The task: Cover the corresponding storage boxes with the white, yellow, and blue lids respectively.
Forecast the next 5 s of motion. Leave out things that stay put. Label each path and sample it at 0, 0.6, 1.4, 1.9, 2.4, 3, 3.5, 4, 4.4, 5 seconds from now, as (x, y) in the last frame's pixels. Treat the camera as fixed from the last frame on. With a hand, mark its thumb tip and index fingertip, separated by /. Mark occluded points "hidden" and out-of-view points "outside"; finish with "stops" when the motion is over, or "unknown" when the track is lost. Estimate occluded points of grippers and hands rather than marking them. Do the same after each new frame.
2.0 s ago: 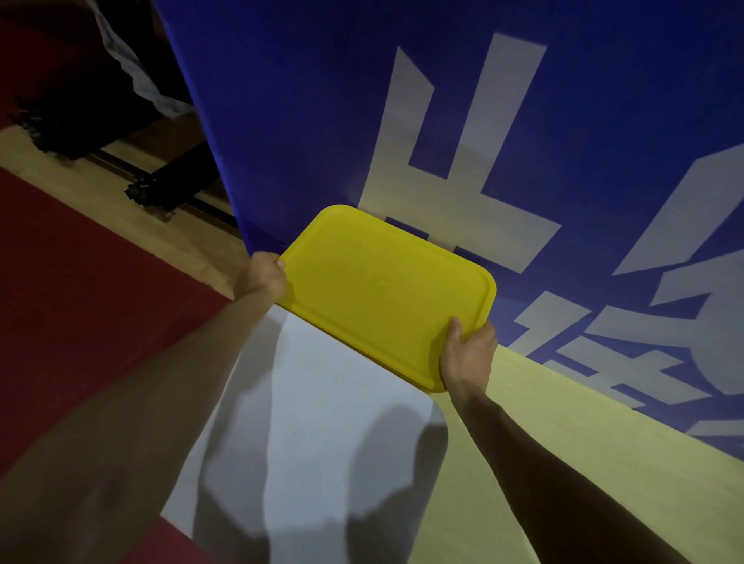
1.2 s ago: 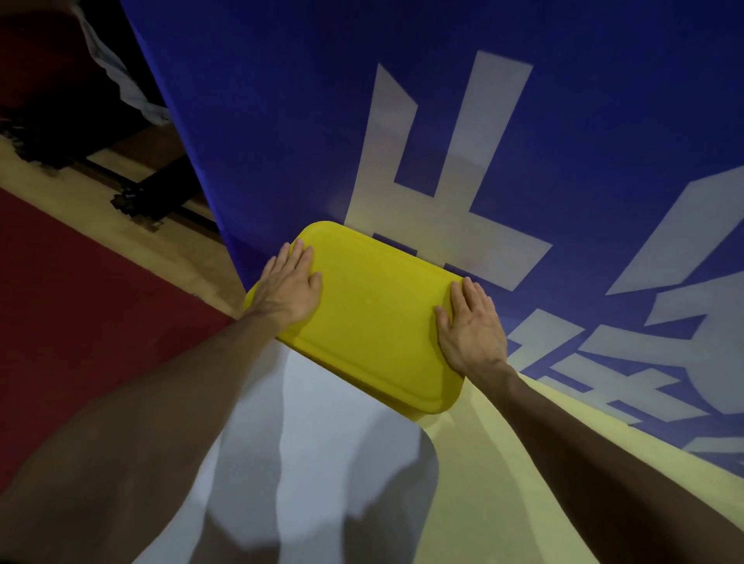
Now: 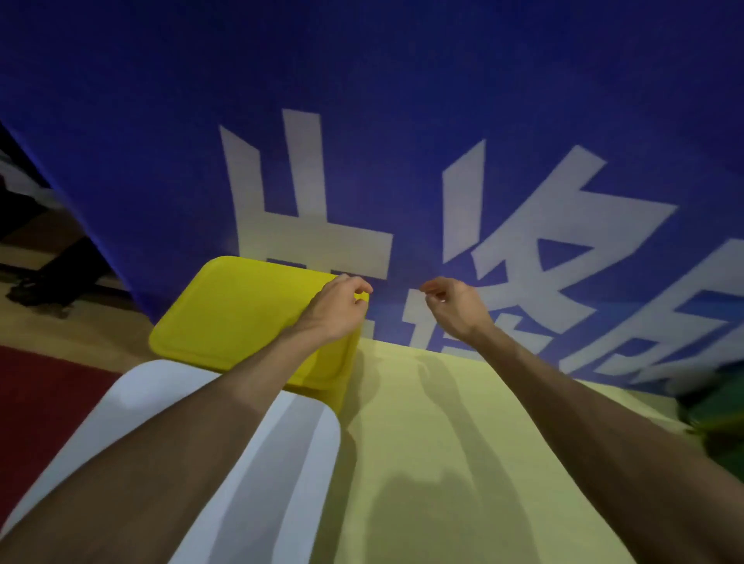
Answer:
left hand: (359, 299)/(370, 290) (735, 355)/(731, 345) outside outside outside outside/(715, 396) outside outside outside outside
right hand: (431, 293)/(421, 287) outside outside outside outside outside outside outside outside outside

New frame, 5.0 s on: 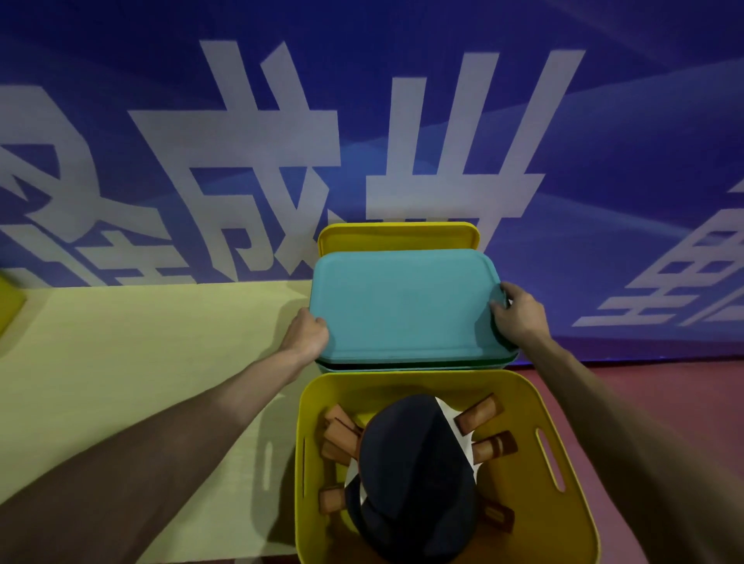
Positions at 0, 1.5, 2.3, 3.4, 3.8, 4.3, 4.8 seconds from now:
yellow plastic lid: (399, 237) (399, 237) (399, 237) (399, 237) (399, 237) (394, 228) (381, 219)
left hand: (317, 318)/(321, 313) (316, 303)/(316, 299) (317, 304)/(313, 305) (333, 274)/(326, 249) (331, 257)/(326, 240) (328, 224)/(329, 236) (294, 194)/(298, 210)
right hand: (494, 300)/(500, 285) (488, 295)/(496, 280) (485, 297)/(490, 288) (457, 280)/(474, 259) (462, 264)/(473, 255) (463, 212)/(468, 225) (458, 182)/(463, 198)

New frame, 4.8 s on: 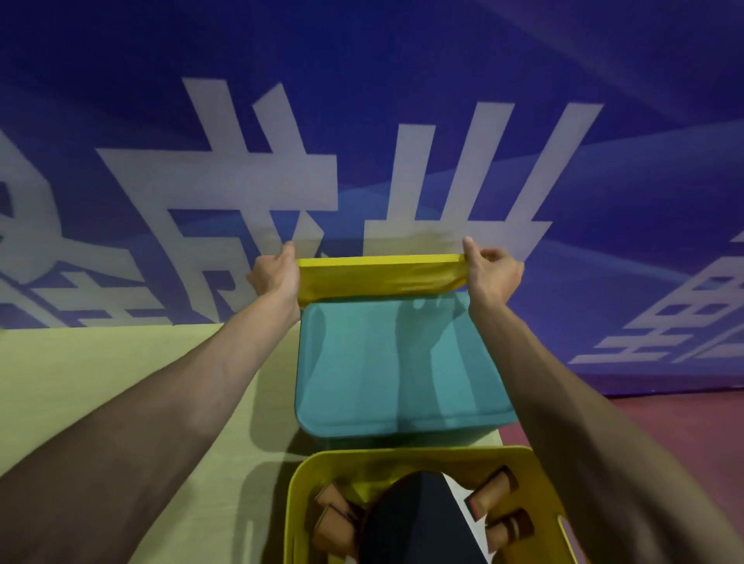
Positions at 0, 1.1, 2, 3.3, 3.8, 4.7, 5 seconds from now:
yellow plastic lid: (384, 277) (364, 410) outside outside outside outside outside
left hand: (286, 244)/(290, 259) (205, 392)/(209, 391) (288, 532)/outside outside outside outside/(276, 558) outside
right hand: (465, 234)/(470, 251) (519, 379)/(535, 419) (569, 496)/(595, 506) (595, 531)/(588, 519) (596, 547)/(590, 528) (597, 545)/(587, 536) (607, 560)/(590, 544)

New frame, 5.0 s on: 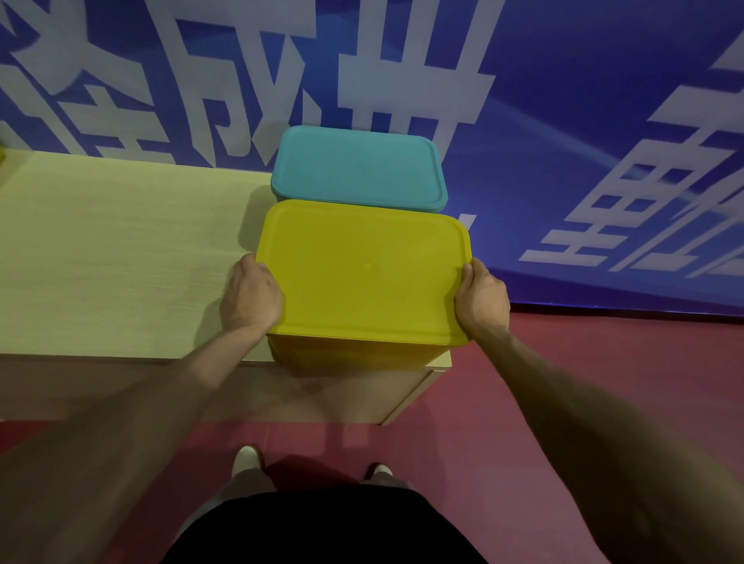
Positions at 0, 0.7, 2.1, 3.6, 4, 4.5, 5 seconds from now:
left hand: (259, 260)/(254, 261) (285, 257)/(289, 229) (268, 250)/(253, 249) (264, 266)/(247, 268) (273, 256)/(250, 276) (268, 260)/(252, 271) (266, 257)/(252, 248)
right hand: (470, 263)/(467, 271) (457, 263)/(459, 248) (451, 243)/(463, 232) (446, 261)/(461, 245) (446, 259)/(464, 239) (443, 257)/(462, 240) (443, 257)/(469, 239)

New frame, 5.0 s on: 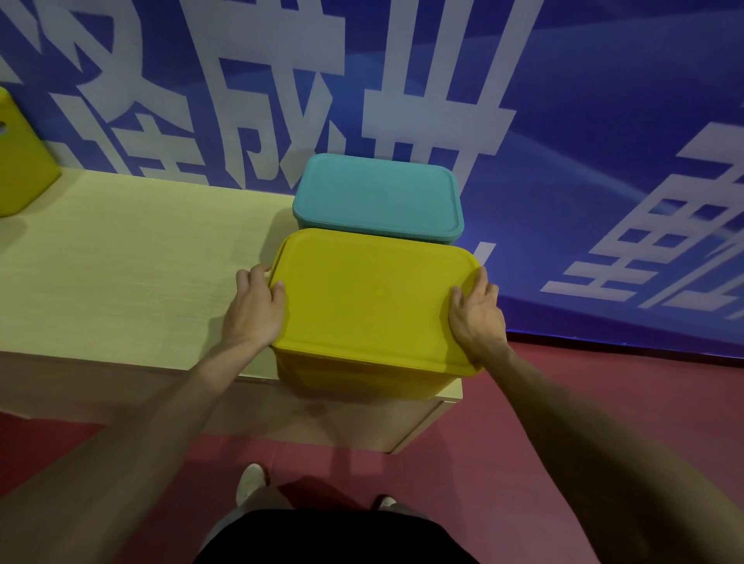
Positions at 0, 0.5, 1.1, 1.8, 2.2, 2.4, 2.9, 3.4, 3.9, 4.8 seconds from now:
right hand: (456, 286)/(483, 269) (455, 281)/(474, 275) (453, 279)/(472, 272) (462, 281)/(480, 266) (464, 282)/(472, 274) (466, 284)/(476, 273) (470, 287)/(476, 279) (469, 285)/(478, 275) (467, 285)/(474, 292) (470, 288)/(476, 296)

